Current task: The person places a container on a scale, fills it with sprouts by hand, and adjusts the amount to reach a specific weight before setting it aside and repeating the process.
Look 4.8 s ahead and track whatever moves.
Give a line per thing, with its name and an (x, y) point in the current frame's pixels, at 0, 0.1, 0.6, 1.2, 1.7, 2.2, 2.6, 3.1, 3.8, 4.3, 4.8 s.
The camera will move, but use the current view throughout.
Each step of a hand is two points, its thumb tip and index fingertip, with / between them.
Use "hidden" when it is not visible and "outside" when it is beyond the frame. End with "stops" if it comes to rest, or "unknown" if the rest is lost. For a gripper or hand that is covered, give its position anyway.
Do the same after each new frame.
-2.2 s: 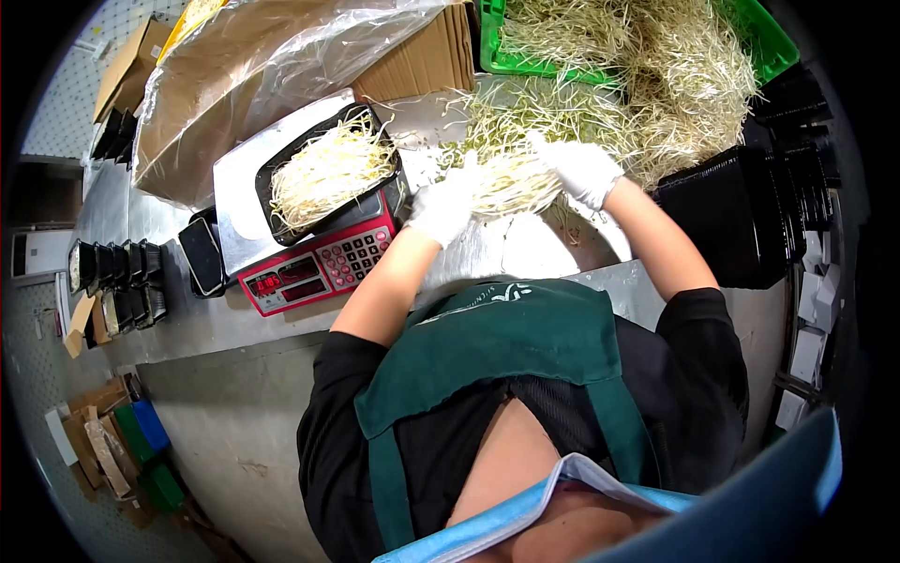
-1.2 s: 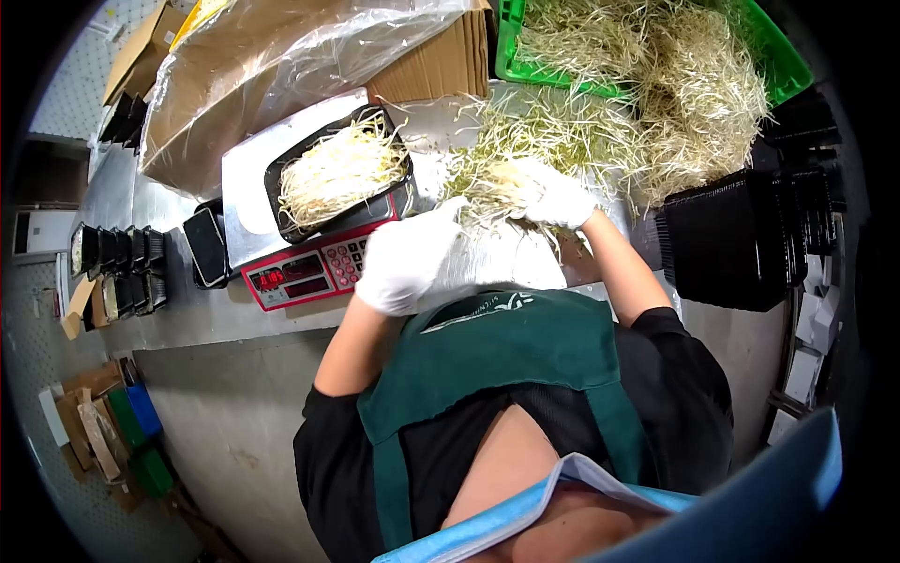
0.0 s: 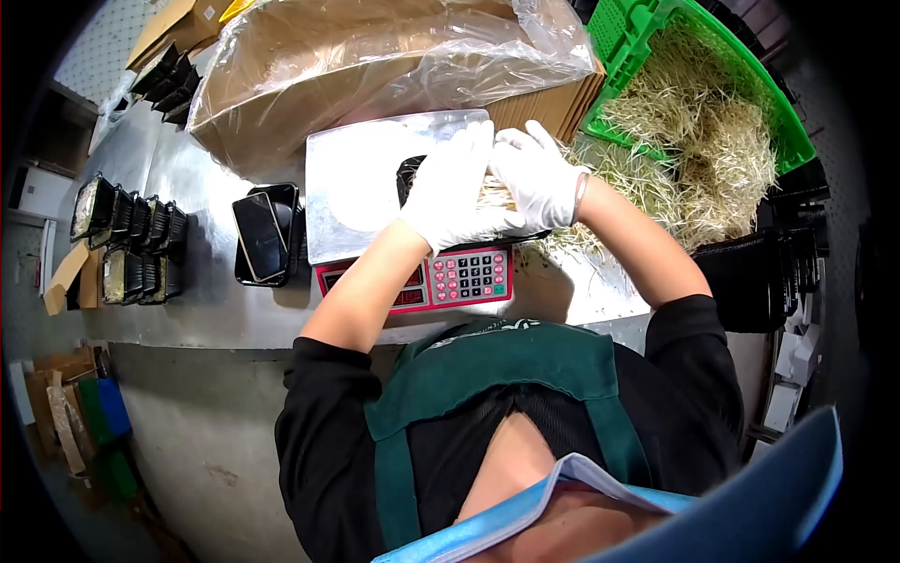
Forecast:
black plastic tray of sprouts: (475, 197) (475, 194) (471, 197) (470, 196) (437, 210) (475, 196) stops
black smartphone: (260, 235) (260, 235) (260, 235) (260, 235) (260, 235) (260, 235) (260, 235) (260, 235) (240, 218) (270, 204) (280, 216)
left hand: (515, 217)/(490, 130) (515, 221)/(485, 132) (514, 231)/(465, 137) (490, 232)/(465, 135) (433, 164)/(415, 129) (494, 220)/(473, 172) (489, 218)/(466, 148) (334, 201)/(293, 167) (271, 213)/(204, 210) (292, 191)/(235, 208) (430, 193)/(388, 139)
right hand: (503, 206)/(477, 153) (533, 213)/(505, 153) (535, 162)/(540, 152) (603, 217)/(601, 179) (467, 219)/(439, 151) (517, 223)/(495, 150) (574, 185)/(557, 162) (626, 227)/(634, 194) (614, 246)/(629, 213) (608, 241)/(623, 206) (565, 200)/(573, 125)

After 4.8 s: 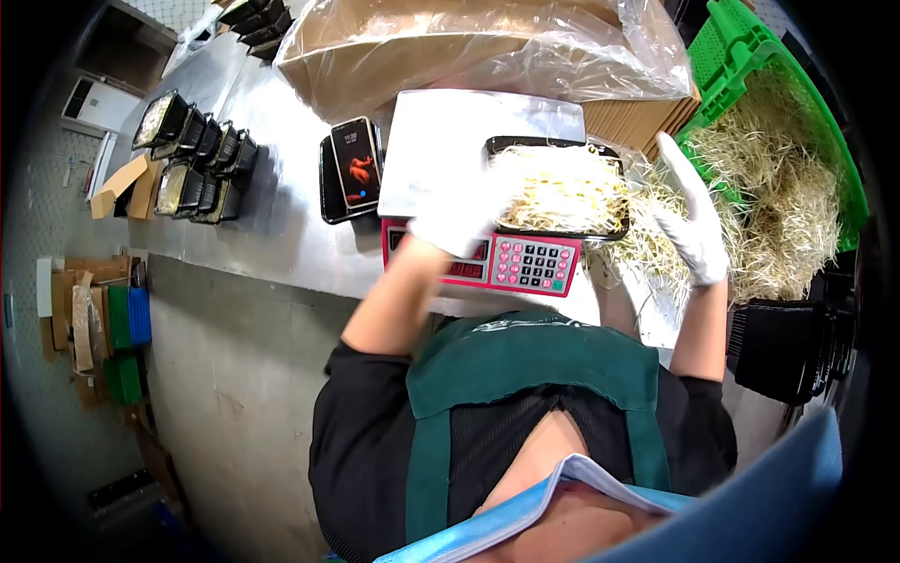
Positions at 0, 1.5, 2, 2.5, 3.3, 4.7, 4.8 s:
left hand: (517, 172)/(486, 109) (418, 166)/(406, 137) (561, 215)/(559, 154) (562, 213)/(547, 141) (555, 233)/(542, 155) (561, 209)/(558, 146) (564, 210)/(565, 144)
right hand: (647, 211)/(667, 141) (678, 217)/(683, 180) (565, 202)/(566, 146) (607, 194)/(601, 166) (679, 235)/(685, 239) (669, 218)/(665, 206) (660, 243)/(668, 224)

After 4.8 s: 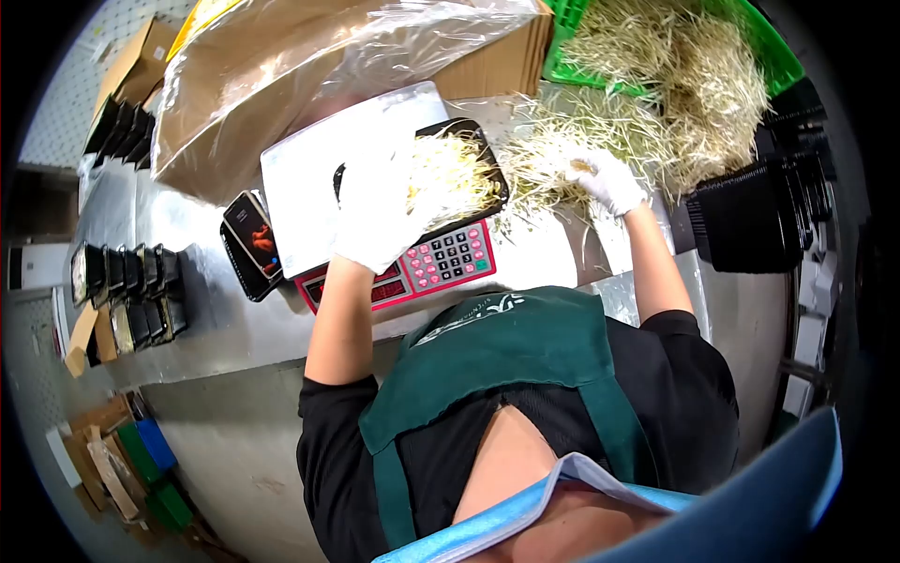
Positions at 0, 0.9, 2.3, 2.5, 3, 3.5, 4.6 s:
black plastic tray of sprouts: (423, 184) (417, 187) (416, 185) (416, 188) (414, 183) (401, 168) (370, 213)
clear plastic lid: hidden hidden hidden hidden hidden (422, 0) (389, 266)
left hand: (437, 198)/(407, 135) (203, 273)/(202, 211) (454, 206)/(408, 140) (437, 209)/(410, 146) (458, 218)/(402, 143) (447, 203)/(395, 129) (296, 254)/(259, 207)
right hand: (571, 174)/(572, 151) (498, 111)/(504, 83) (428, 164)/(424, 115) (405, 194)/(404, 154) outside outside (405, 186)/(387, 109)

